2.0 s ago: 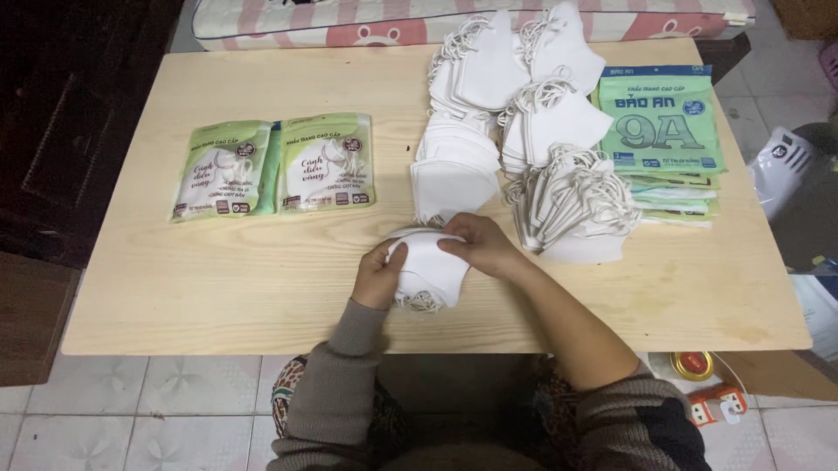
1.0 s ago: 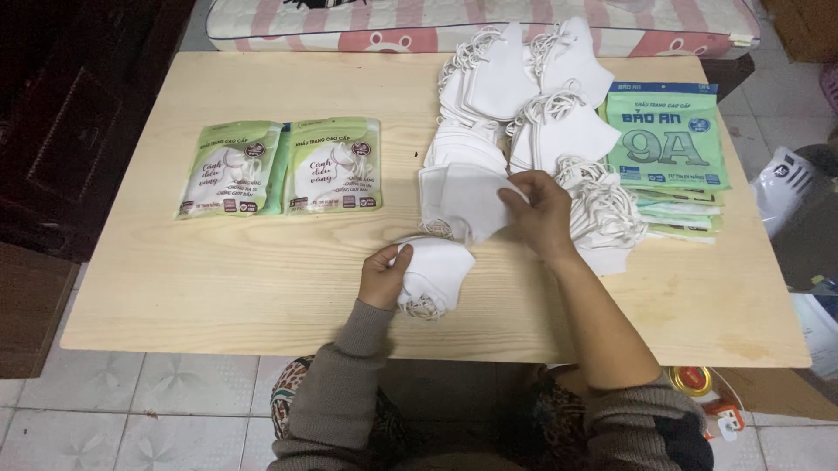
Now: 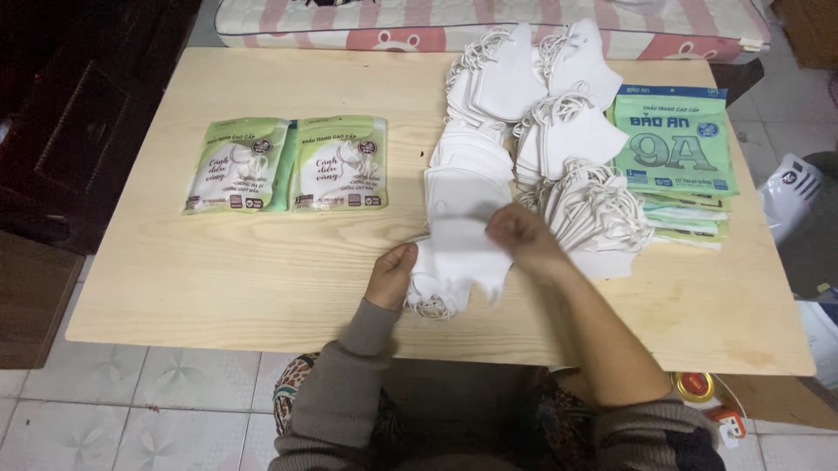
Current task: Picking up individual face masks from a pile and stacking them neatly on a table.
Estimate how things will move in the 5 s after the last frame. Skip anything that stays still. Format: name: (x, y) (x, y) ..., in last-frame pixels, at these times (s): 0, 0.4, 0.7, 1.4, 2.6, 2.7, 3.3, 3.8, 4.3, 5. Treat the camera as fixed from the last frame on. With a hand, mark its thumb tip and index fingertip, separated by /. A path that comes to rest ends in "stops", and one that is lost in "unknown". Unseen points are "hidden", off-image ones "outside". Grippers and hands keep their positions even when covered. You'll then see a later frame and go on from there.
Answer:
stack of white face masks: (441, 277) (450, 275) (450, 277) (453, 277) (452, 271) stops
white face mask: (469, 254) (454, 270) (453, 273) hidden hidden hidden hidden hidden hidden hidden
white face mask: hidden (465, 199) (465, 199) (463, 204) (455, 266) hidden hidden hidden hidden hidden
white face mask: hidden hidden hidden hidden (470, 196) (470, 196) (466, 199) (481, 221) (462, 262) hidden
left hand: (412, 245)/(423, 245) (420, 244)/(434, 247) (423, 249)/(431, 246) (426, 250)/(434, 245) (422, 247)/(430, 244) (425, 248)/(432, 244) (428, 250)/(435, 245) (420, 244)/(430, 243) (431, 244)/(439, 244) (428, 246)/(433, 243)
right hand: (492, 224)/(488, 222) (475, 245)/(475, 240) (473, 245)/(474, 240) (492, 207)/(496, 199) (485, 241)/(491, 240) (489, 226)/(495, 222) (491, 204)/(496, 185) (516, 214)/(520, 208) (490, 247)/(490, 244) (482, 203)/(490, 180)

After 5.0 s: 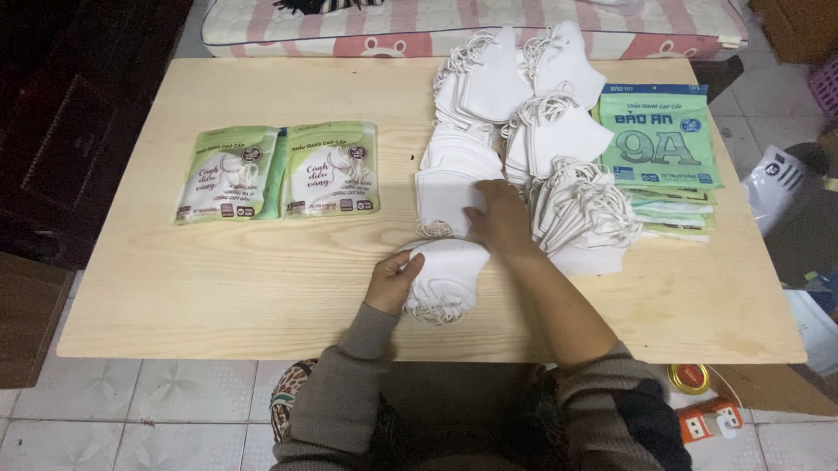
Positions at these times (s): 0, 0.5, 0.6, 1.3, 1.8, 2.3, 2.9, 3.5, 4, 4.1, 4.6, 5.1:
stack of white face masks: (445, 276) (443, 275) (443, 274) (447, 272) (447, 269) (441, 264) (440, 267) (445, 261) (408, 237) (364, 233) (356, 228) (397, 251)
white face mask: (452, 201) (454, 201) (469, 194) (449, 265) hidden hidden hidden hidden hidden hidden hidden hidden
white face mask: hidden hidden hidden (454, 197) (453, 199) (451, 198) (466, 185) (450, 250) hidden hidden hidden hidden
small bunch of white face masks: hidden hidden hidden hidden hidden hidden hidden hidden (426, 278) (426, 278) (427, 267) (452, 216)
left hand: (419, 253)/(423, 249) (416, 253)/(419, 248) (414, 250)/(418, 246) (423, 252)/(426, 246) (424, 250)/(426, 239) (411, 244)/(414, 233) (409, 247)/(414, 238) (407, 243)/(414, 235) (372, 229)/(372, 212) (333, 227)/(336, 208) (323, 229)/(323, 217) (362, 239)/(343, 207)
right hand: (471, 208)/(477, 185) (484, 187)/(486, 182) (497, 187)/(505, 180) (464, 253)/(467, 245) (473, 204)/(482, 178) (480, 191)/(481, 189) (501, 178)/(499, 176) (480, 238)/(476, 237) (480, 219)/(474, 228) (462, 246)/(469, 234) (438, 253)/(444, 234) (480, 203)/(481, 189)

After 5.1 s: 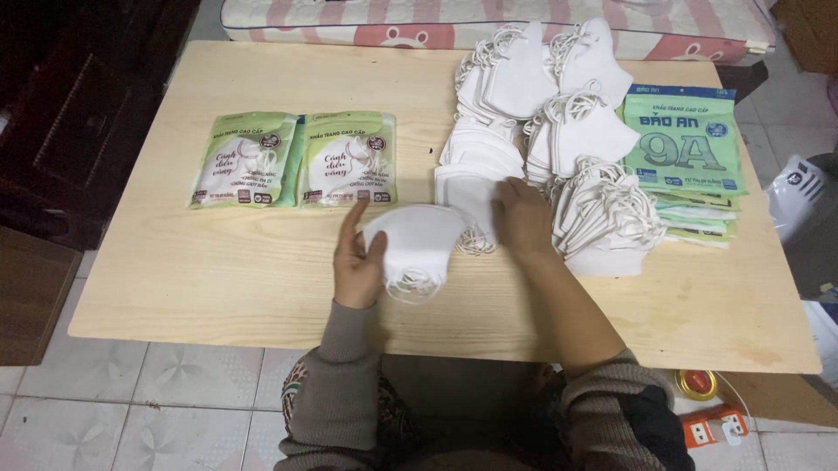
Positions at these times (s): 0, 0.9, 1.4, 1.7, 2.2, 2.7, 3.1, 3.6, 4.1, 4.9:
stack of white face masks: (416, 245) (435, 260) (449, 265) (452, 269) (454, 281) (459, 281) (466, 287) (451, 268) (458, 267) (461, 268)
white face mask: hidden (469, 247) (452, 260) (453, 265) hidden hidden hidden hidden hidden hidden
white face mask: hidden hidden (473, 200) (473, 200) (473, 200) (473, 200) (473, 200) (473, 200) (470, 199) (469, 263)
left hand: (382, 232)/(364, 198) (407, 232)/(420, 233) (414, 230)/(432, 239) (424, 238)/(434, 246) (420, 233)/(443, 248) (431, 252)/(437, 253) (435, 240)/(453, 254) (421, 245)/(430, 239) (440, 260)/(442, 237) (439, 239)/(446, 245)
right hand: (498, 200)/(499, 186) (490, 226)/(493, 210) (472, 239)/(475, 227) (472, 241)/(471, 228) (460, 247)/(451, 246) (486, 260)/(487, 251) (464, 264)/(466, 252) (486, 229)/(488, 221) (489, 208)/(503, 177) (487, 247)/(486, 238)

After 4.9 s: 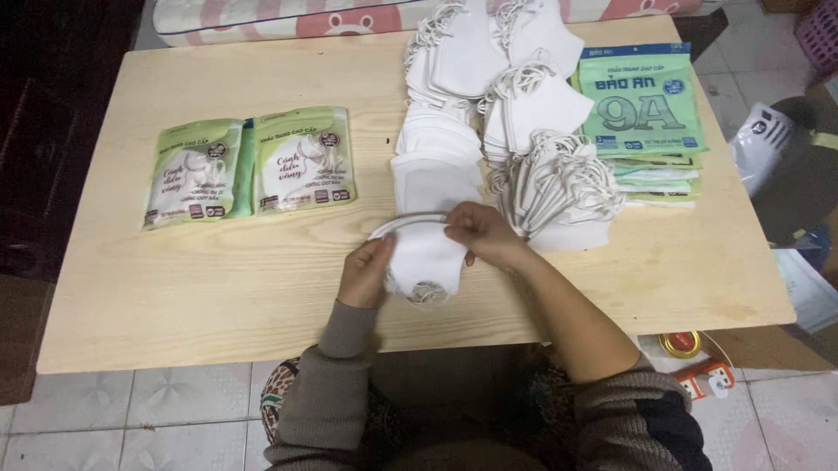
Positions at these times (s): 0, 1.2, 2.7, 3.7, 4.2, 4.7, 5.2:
stack of white face masks: (423, 258) (424, 266) (430, 278) (445, 283) (441, 283) (439, 285) (440, 278)
white face mask: (436, 186) (448, 239) hidden hidden hidden hidden hidden
left hand: (396, 231)/(405, 236) (395, 242)/(401, 243) (414, 252)/(423, 253) (415, 254)/(430, 259) (420, 255)/(432, 256) (428, 260)/(433, 255) (422, 254)/(428, 251)
right hand: (447, 233)/(447, 224) (467, 219)/(473, 199) (427, 261)/(430, 259) (437, 260)/(436, 254) (434, 252)/(435, 243) (427, 253)/(427, 243) (449, 191)/(452, 159)

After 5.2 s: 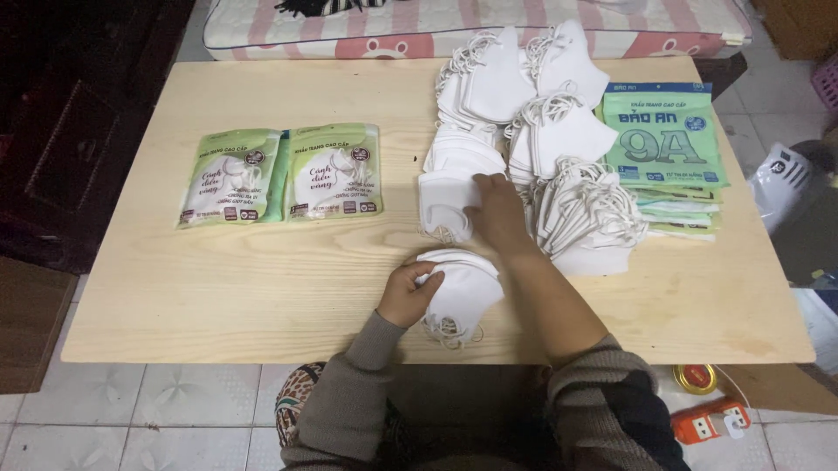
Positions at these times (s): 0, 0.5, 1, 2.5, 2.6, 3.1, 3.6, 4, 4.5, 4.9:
stack of white face masks: (458, 292) (453, 281) (455, 243) (365, 220) (365, 220) (379, 228) (382, 239) (417, 248) (376, 229) (380, 231)
white face mask: (450, 204) (458, 205) (487, 167) hidden hidden hidden hidden hidden hidden hidden
white face mask: hidden hidden hidden (441, 222) (441, 224) (452, 210) (456, 209) (420, 243) hidden hidden
left hand: (442, 267)/(448, 265) (432, 258)/(433, 255) (435, 223)/(435, 220) (330, 207)/(328, 193) (331, 208)/(329, 194) (345, 210)/(345, 197) (353, 220)/(358, 206) (381, 226)/(393, 214) (347, 217)/(346, 200) (350, 217)/(349, 200)
right hand: (470, 210)/(475, 179) (493, 203)/(489, 182) (526, 169)/(522, 162) (453, 235)/(467, 194) (453, 232)/(466, 198) (480, 207)/(483, 187) (493, 191)/(489, 186) (454, 227)/(451, 222) (471, 217)/(485, 181) (473, 218)/(492, 175)

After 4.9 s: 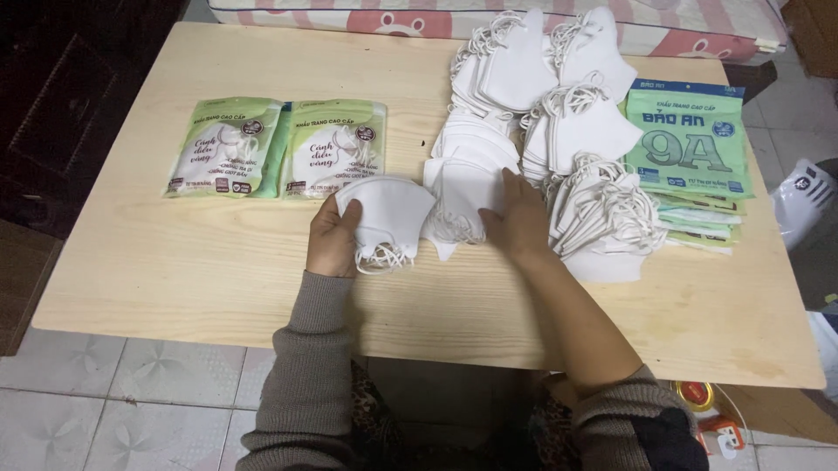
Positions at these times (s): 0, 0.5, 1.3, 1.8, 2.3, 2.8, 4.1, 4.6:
stack of white face masks: (388, 218) (395, 224) (419, 236) (420, 241) (413, 242) (428, 248) (389, 223) (402, 238)
white face mask: (467, 200) (480, 185) (421, 233) hidden hidden hidden hidden hidden
white face mask: hidden hidden (463, 186) (466, 197) (462, 219) (434, 242) hidden hidden
left hand: (357, 201)/(358, 184) (365, 204)/(370, 192) (391, 213)/(394, 196) (393, 218)/(398, 202) (390, 215)/(398, 202) (397, 213)/(408, 206) (364, 215)/(366, 181) (386, 229)/(392, 207)
right hand: (484, 213)/(507, 170) (512, 179)/(513, 173) (475, 203)/(484, 187) (496, 195)/(501, 186) (489, 206)/(496, 187) (459, 225)/(464, 210) (479, 219)/(502, 182) (510, 184)/(512, 183)

